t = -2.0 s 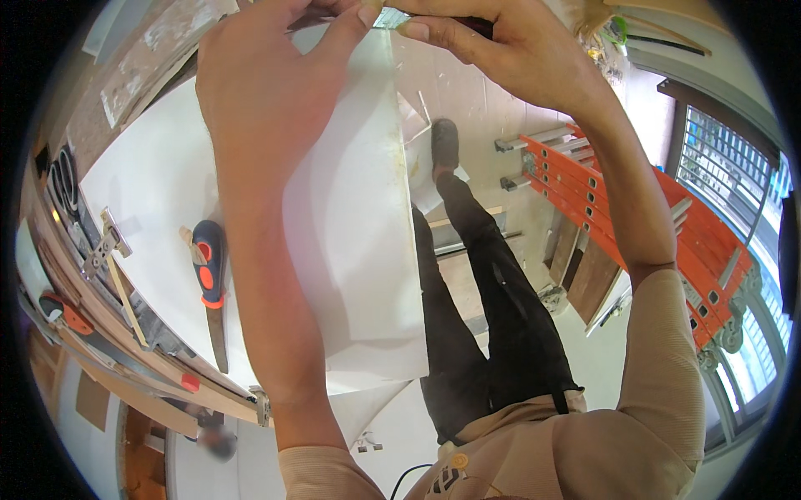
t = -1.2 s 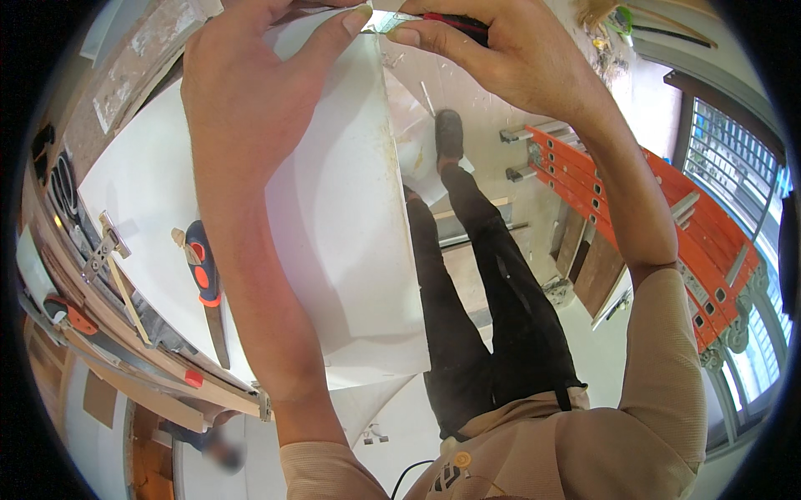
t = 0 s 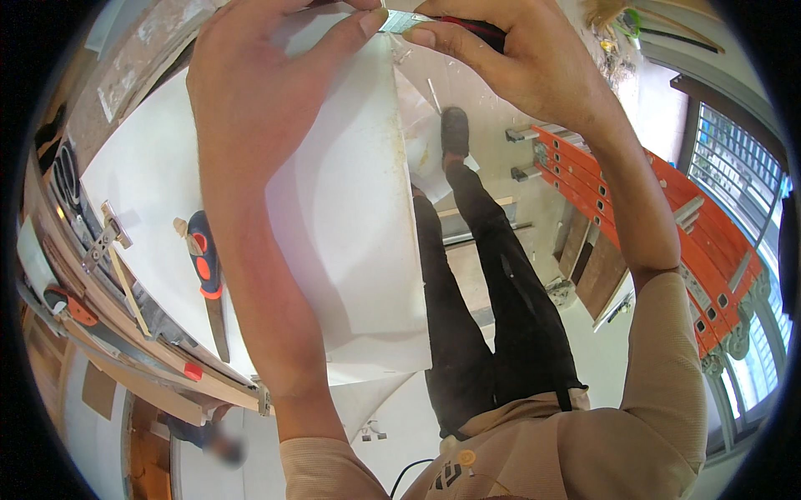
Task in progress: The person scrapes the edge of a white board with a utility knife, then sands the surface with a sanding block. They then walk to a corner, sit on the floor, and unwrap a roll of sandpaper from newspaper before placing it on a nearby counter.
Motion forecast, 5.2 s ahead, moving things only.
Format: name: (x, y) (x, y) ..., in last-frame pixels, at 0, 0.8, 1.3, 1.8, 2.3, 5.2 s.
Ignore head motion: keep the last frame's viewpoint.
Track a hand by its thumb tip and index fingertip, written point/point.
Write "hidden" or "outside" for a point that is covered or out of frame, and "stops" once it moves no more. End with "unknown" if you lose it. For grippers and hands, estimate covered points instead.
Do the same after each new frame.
red and black utility knife: (451, 27) (449, 83) (453, 175) (453, 114) (454, 161) (449, 297)
left hand: (370, 18)/outside (370, 1)/outside outside outside outside unknown
right hand: (432, 27)/(457, 47) (425, 93)/(424, 79) (438, 182)/(441, 172) (433, 123)/(425, 109) (437, 171)/(431, 147) (445, 313)/(432, 298)

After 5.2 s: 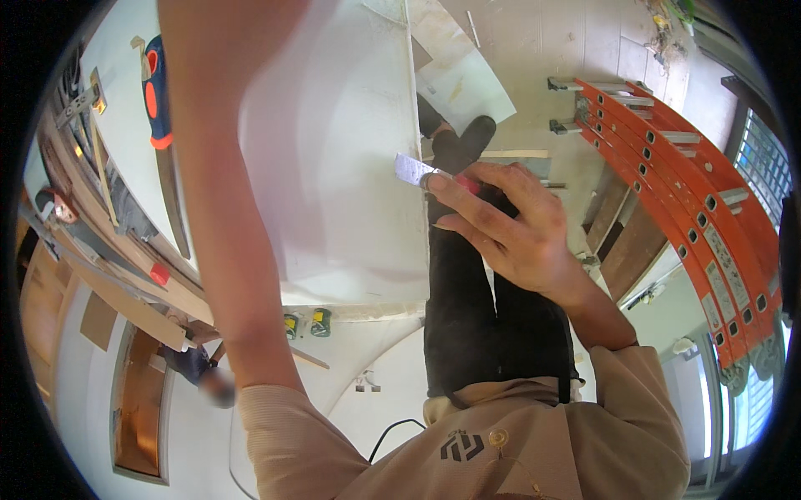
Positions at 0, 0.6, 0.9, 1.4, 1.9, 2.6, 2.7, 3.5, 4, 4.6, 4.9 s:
red and black utility knife: (463, 185) (454, 181) (458, 172) (464, 177) (468, 164) (473, 152) (472, 152) (491, 87) (462, 155) (545, 140) (465, 144)
right hand: (455, 215)/(438, 171) (448, 213)/(424, 173) (459, 203)/(431, 167) (465, 208)/(435, 174) (471, 196)/(439, 159) (478, 186)/(447, 150) (478, 186)/(447, 150) (500, 118)/(481, 75) (454, 187)/(427, 143) (541, 160)/(541, 122) (460, 179)/(431, 136)

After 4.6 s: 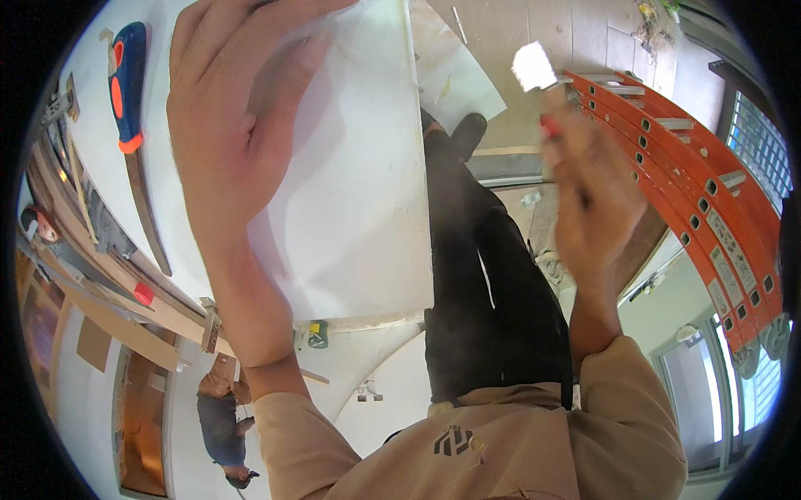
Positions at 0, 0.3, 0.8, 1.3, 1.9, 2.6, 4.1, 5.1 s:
red and black utility knife: (552, 124) (464, 134) (547, 75) (464, 104) (523, 108) (443, 80) (630, 83) (557, 11)
left hand: (339, 55)/outside (302, 37)/outside (326, 21)/outside (306, 31)/outside (296, 25)/outside (288, 32)/outside (287, 33)/outside (381, 77)/outside
right hand: (548, 147)/(547, 103) (462, 175)/(426, 127) (544, 121)/(531, 63) (466, 150)/(420, 92) (531, 130)/(522, 77) (454, 126)/(435, 49) (616, 93)/(625, 57) (558, 17)/outside

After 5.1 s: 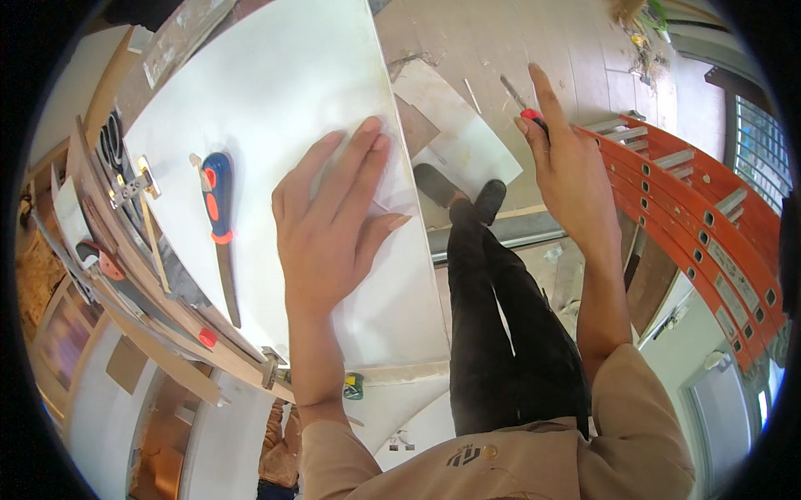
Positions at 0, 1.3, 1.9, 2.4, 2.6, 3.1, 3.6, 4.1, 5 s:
red and black utility knife: (531, 116) (421, 113) (437, 124) (426, 116) (516, 77) (512, 60) outside outside (437, 19)
left hand: (399, 208)/(382, 144) (366, 88)/(360, 28) (303, 32)/(288, 5) (293, 29)/(297, 3) (308, 33)/(307, 3) (375, 49)/(337, 3) (325, 30)/outside (315, 25)/outside (324, 58)/(365, 31)
right hand: (531, 123)/(537, 72) (435, 138)/(430, 95) (447, 148)/(448, 107) (444, 140)/(433, 97) (515, 94)/(522, 66) (502, 62)/(500, 43) outside outside (408, 35)/(447, 38)

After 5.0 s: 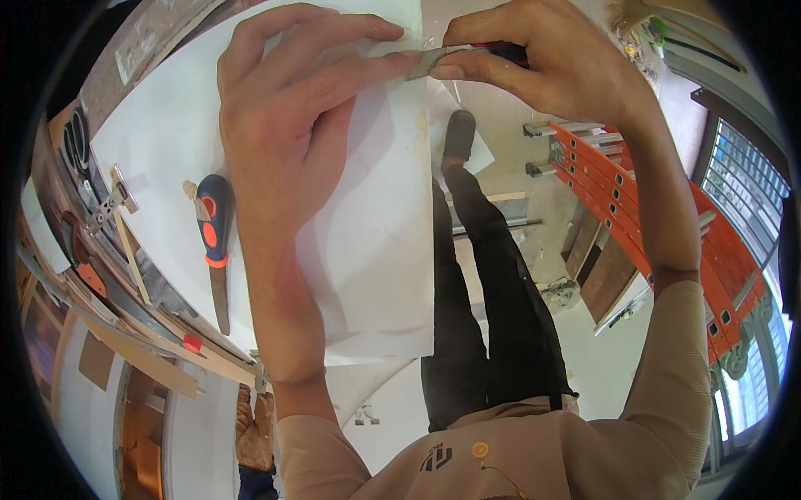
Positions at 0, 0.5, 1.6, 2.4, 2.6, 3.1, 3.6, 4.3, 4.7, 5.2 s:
red and black utility knife: (486, 52) (481, 63) (550, 129) (496, 162) (450, 182) (428, 126) (458, 200) (463, 228) (456, 225) (463, 227)
left hand: (353, 75)/(406, 51) (355, 84)/(399, 65) (396, 72)/(366, 8) (396, 77)/outside (388, 68)/outside (375, 110)/(370, 48) (423, 326)/(408, 311) (288, 282)/(242, 270) stops
right hand: (455, 66)/(488, 72) (453, 76)/(484, 74) (540, 132)/(528, 88) (469, 185)/(469, 143) (416, 222)/(413, 174) (397, 161)/(404, 146) (410, 120)/(422, 135) (468, 244)/(451, 219) (446, 249)/(444, 215) (451, 254)/(454, 214)

